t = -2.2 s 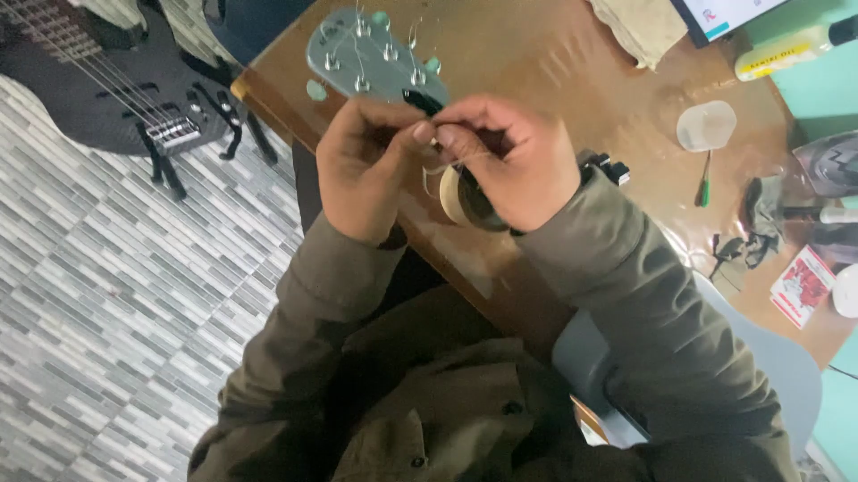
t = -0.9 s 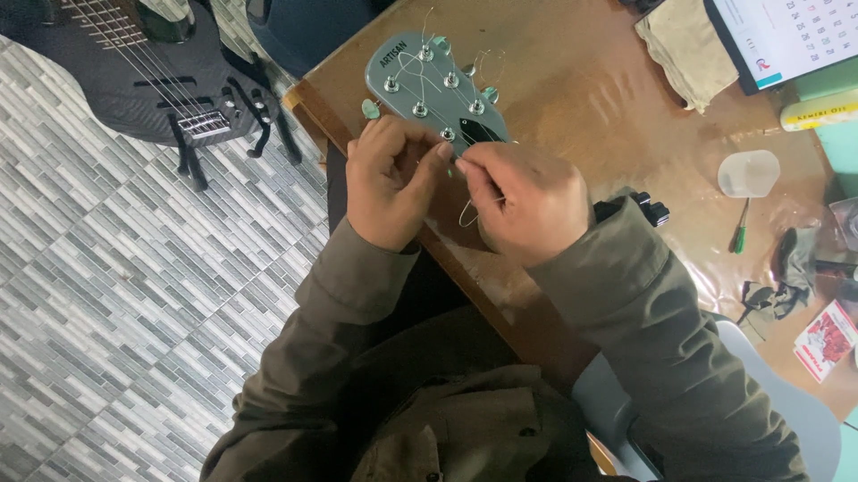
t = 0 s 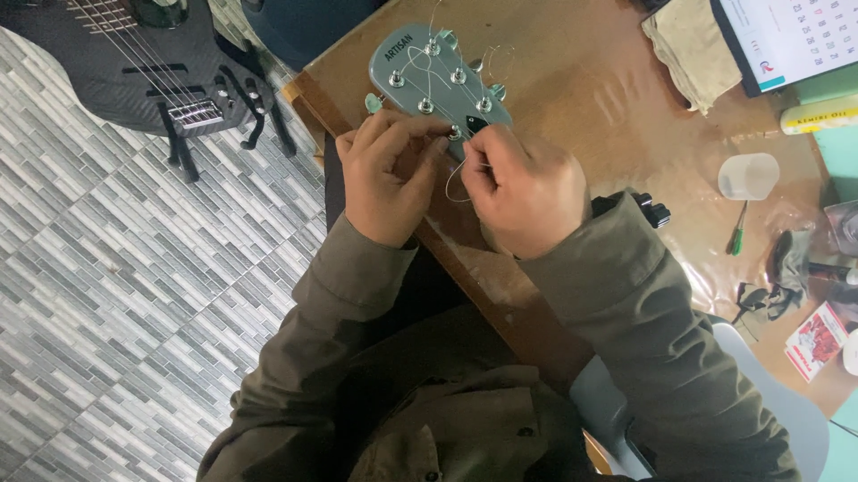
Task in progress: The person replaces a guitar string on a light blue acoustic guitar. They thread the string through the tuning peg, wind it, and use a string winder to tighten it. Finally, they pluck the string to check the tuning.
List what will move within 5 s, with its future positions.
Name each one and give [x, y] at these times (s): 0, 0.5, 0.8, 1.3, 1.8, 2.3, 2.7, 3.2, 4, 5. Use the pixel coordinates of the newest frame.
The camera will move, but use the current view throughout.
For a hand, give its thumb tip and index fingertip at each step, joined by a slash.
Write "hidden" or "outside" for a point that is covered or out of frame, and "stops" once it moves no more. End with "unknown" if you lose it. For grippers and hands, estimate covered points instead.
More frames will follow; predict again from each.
thin guitar string: [450, 179] [446, 179] [441, 178] [443, 176] [458, 181] [457, 177] [411, 117] [452, 133] [459, 136] [461, 145]
left hand: [447, 138]/[447, 125] [445, 137]/[449, 124] [442, 139]/[447, 126] [440, 130]/[439, 124] [431, 116]/[421, 129] [427, 117]/[421, 126] [330, 87]/[335, 85] [423, 112]/[424, 96] [428, 92]/[444, 100] [437, 129]/[419, 135]
right hand: [476, 143]/[482, 167] [468, 144]/[474, 161] [471, 140]/[474, 165] [481, 136]/[475, 166] [451, 157]/[465, 142] [441, 202]/[448, 158] [462, 177]/[466, 166] [486, 160]/[489, 163] [465, 168]/[461, 144] [499, 187]/[524, 193]

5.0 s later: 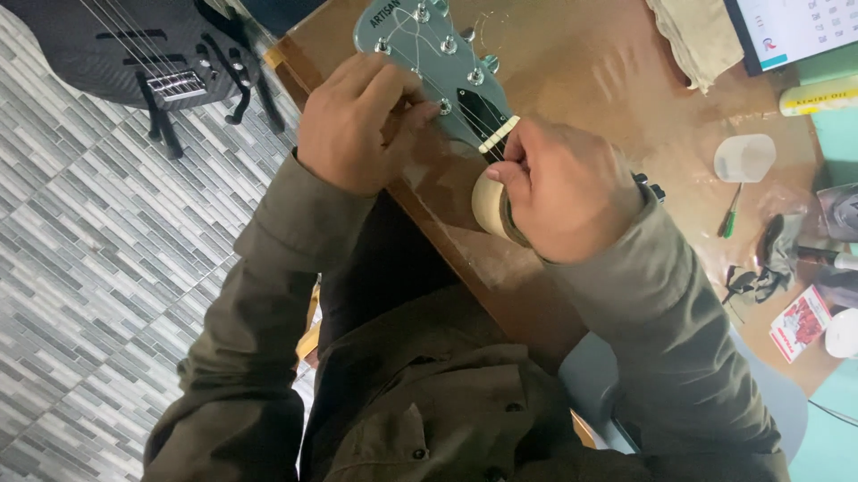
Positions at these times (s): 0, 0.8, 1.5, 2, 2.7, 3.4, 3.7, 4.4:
thin guitar string: [456, 116] [446, 116] [467, 124] [467, 124] [443, 91] [420, 65] [431, 65] [443, 60]
black string winder: [650, 187] [650, 187] [605, 191] [628, 147] [373, 148] [355, 165] [364, 181] [356, 166]
left hand: [431, 98]/[411, 104] [416, 110]/[398, 124] [464, 249]/[462, 90] [429, 194]/[438, 93] [369, 159]/[367, 150] [364, 171]/[361, 177] [379, 187]/[379, 188] [362, 166]/[365, 174]
right hand: [495, 163]/[520, 169] [470, 168]/[513, 146] [615, 202]/[624, 156] [645, 142]/[648, 135] [420, 75]/[419, 78] [453, 60]/[445, 68] [469, 43]/[464, 61] [473, 41]/[463, 55]

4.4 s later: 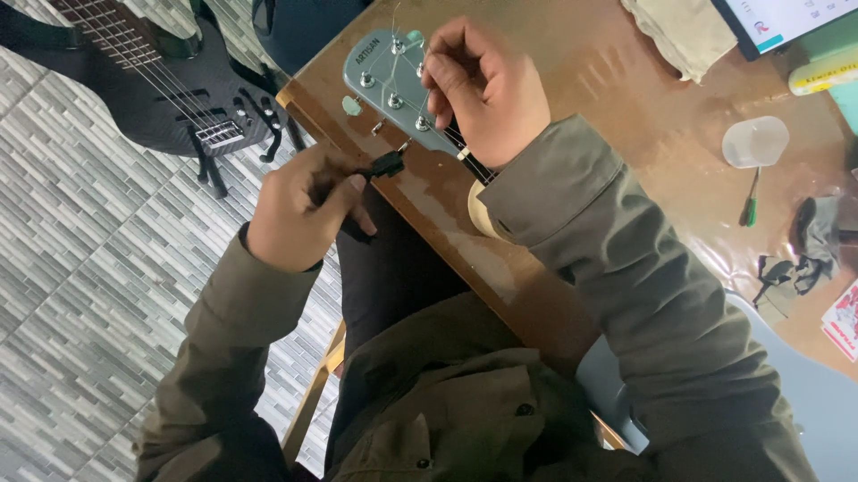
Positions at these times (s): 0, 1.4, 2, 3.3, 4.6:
thin guitar string: [413, 78] [393, 76] [395, 73] [409, 62] [428, 61]
black string winder: [355, 178] [361, 166] [370, 145] [398, 172] [375, 143]
left hand: [359, 177]/[363, 184] [375, 169]/[377, 159] [347, 158]/[356, 150] [383, 189]/[388, 183] [353, 168]/[366, 148]

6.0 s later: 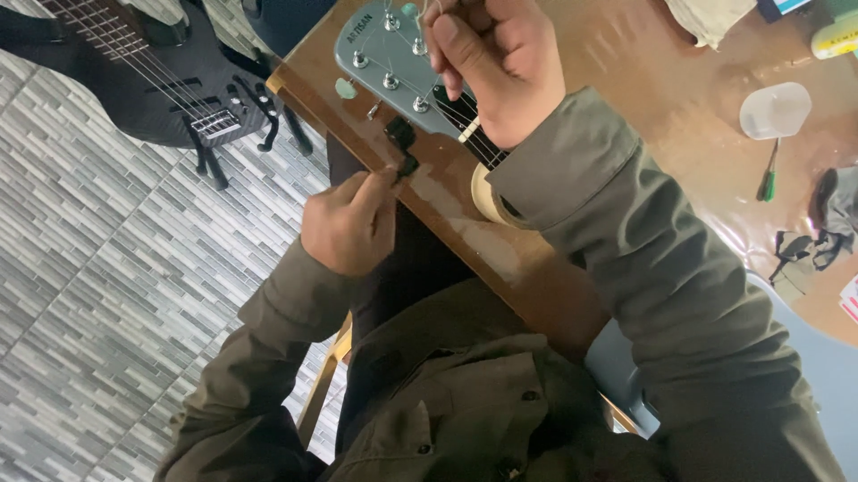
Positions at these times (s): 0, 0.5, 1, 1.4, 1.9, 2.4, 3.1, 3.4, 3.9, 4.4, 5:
thin guitar string: [426, 24] [434, 44] [430, 54] [434, 43] [428, 46] [437, 46] [436, 61] [438, 58] [438, 62] [438, 55] [437, 55]
black string winder: [401, 163] [369, 134] [363, 155] [368, 136] [377, 169] [384, 151] [363, 138] [383, 157] [364, 150] [380, 148] [367, 152]
left hand: [383, 184]/[391, 180] [348, 151]/[357, 140] [367, 159]/[367, 160] [360, 152]/[357, 153] [381, 174]/[379, 170] [368, 170]/[378, 177] [357, 153]/[355, 152] [380, 174]/[376, 175] [361, 154]/[355, 152] [369, 165]/[368, 170] [362, 162]/[355, 159]
right hand: [445, 18]/[433, 35] [446, 26]/[430, 40] [443, 27]/[432, 51] [439, 25]/[432, 53] [438, 27]/[425, 34] [444, 16]/[434, 46] [446, 18]/[434, 43] [441, 20]/[440, 58] [448, 17]/[437, 46] [445, 12]/[434, 46] [446, 22]/[427, 33]

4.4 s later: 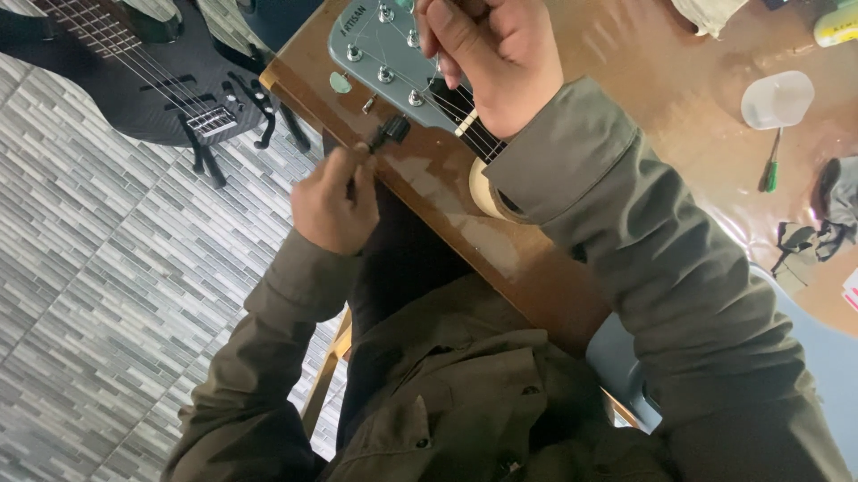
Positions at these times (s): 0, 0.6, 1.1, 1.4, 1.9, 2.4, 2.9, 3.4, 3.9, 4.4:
thin guitar string: [430, 47] [432, 46] [437, 17] [449, 56] [517, 57] stops
black string winder: [375, 143] [362, 148] [358, 133] [348, 140] [356, 138] [358, 138] [368, 148] [356, 141] [377, 142] [363, 145]
left hand: [365, 161]/[363, 166] [356, 158]/[349, 155] [347, 152]/[340, 149] [342, 160]/[349, 131] [350, 161]/[355, 130] [351, 157]/[357, 129] [364, 165]/[364, 150] [352, 161]/[347, 144] [370, 158]/[376, 153] [361, 148]/[367, 150]
right hand: [437, 1]/[427, 37] [438, 13]/[420, 25] [431, 13]/[412, 21] [454, 138]/[433, 40] [446, 107]/[431, 55] [474, 148]/[466, 75] [492, 159]/[475, 108] [471, 122]/[448, 61] [474, 117]/[451, 61] [482, 101]/[454, 52]

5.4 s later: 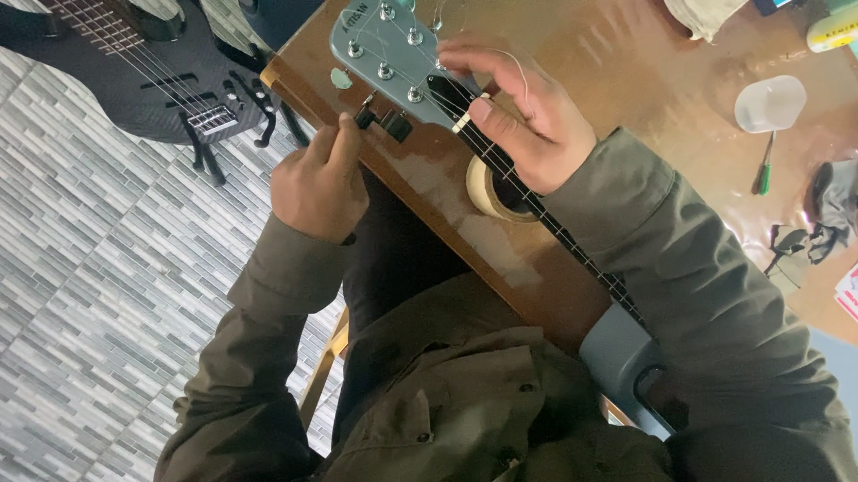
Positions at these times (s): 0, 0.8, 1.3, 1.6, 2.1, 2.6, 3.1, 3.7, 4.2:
black string winder: [362, 122] [376, 139] [402, 158] [391, 193] [381, 184] [353, 161] [348, 131] [353, 127] [358, 125]
left hand: [344, 155]/[351, 121] [371, 157]/[365, 152] [400, 172]/[394, 174] [392, 177]/[390, 177] [383, 176]/[384, 170] [352, 159]/[359, 141] [343, 130]/[342, 139] [341, 142]/[344, 144] [342, 145]/[349, 138]
right hand: [477, 103]/[447, 60] [475, 102]/[445, 61] [472, 101]/[440, 63] [471, 132]/[445, 56] [481, 132]/[443, 51] [479, 131]/[439, 57] [469, 140]/[439, 62] [474, 144]/[451, 72] [473, 147]/[451, 75]

